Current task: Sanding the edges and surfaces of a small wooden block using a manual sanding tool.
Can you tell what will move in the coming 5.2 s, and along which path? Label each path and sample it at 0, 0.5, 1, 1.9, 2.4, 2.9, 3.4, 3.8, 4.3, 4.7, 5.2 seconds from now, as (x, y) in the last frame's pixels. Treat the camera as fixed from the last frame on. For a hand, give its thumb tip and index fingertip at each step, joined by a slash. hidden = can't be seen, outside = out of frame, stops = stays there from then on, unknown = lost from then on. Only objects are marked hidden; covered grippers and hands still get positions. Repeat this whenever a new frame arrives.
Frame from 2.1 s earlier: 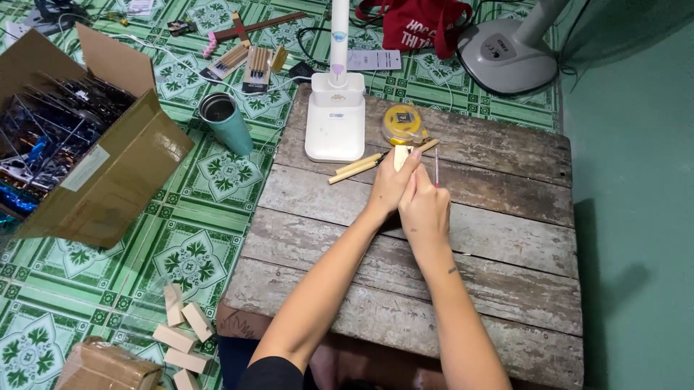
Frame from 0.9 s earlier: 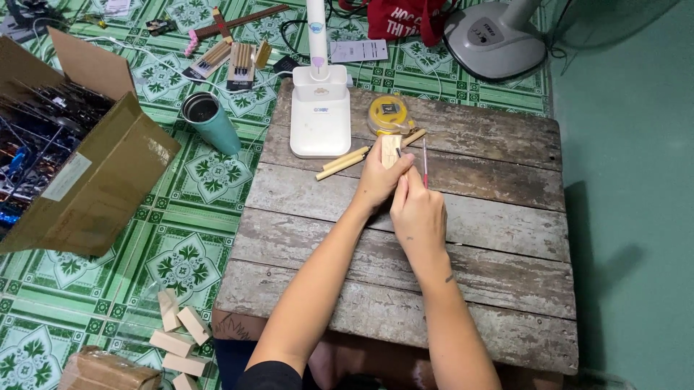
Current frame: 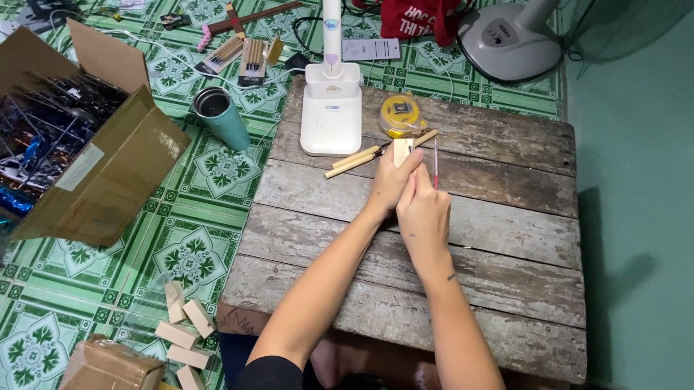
small pale wooden block: (402, 155) (407, 169) (401, 168) (402, 158) (392, 169) (402, 183) (417, 171) (413, 170) (411, 164) stops
wood-handled carving tool: (415, 170) (419, 162) (452, 170) (445, 201) (472, 197) (470, 189) (463, 177) (445, 183) (434, 188) stops
left hand: (428, 152)/(417, 157) (401, 142)/(410, 141) (389, 135)/(418, 150) (396, 125)/(424, 135) (401, 152)/(410, 138) (415, 166)/(416, 166) (422, 161)/(426, 136) (426, 175)/(419, 135) (430, 173)/(421, 139) (432, 172)/(426, 152) (431, 171)/(423, 153)
right hand: (413, 177)/(412, 164) (419, 168)/(419, 150) (443, 173)/(442, 166) (422, 204)/(425, 202) (435, 196)/(437, 176) (435, 191)/(438, 170) (459, 178)/(444, 173) (443, 193)/(433, 179) (433, 197)/(427, 178) stops

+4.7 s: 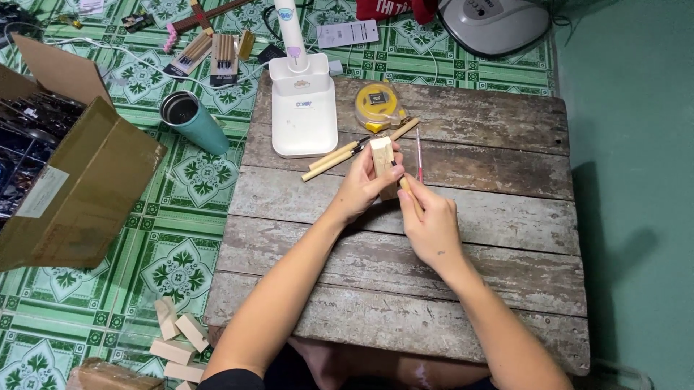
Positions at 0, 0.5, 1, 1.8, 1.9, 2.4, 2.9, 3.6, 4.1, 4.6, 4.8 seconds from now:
left hand: (403, 171)/(396, 148) (401, 169)/(393, 150) (398, 165)/(391, 154) (399, 166)/(383, 145) (403, 169)/(387, 146) (404, 170)/(387, 146) (401, 169)/(386, 145) (400, 165)/(386, 160) (402, 170)/(382, 151) (403, 169)/(384, 153) (404, 170)/(382, 160)
right hand: (404, 195)/(398, 174) (404, 196)/(399, 175) (395, 195)/(394, 177) (394, 200)/(389, 190) (395, 201)/(390, 190) (395, 199)/(394, 210) (391, 197)/(399, 219) (389, 194)/(394, 219) (393, 199)/(401, 226) (394, 197)/(401, 225) (398, 195)/(398, 224)

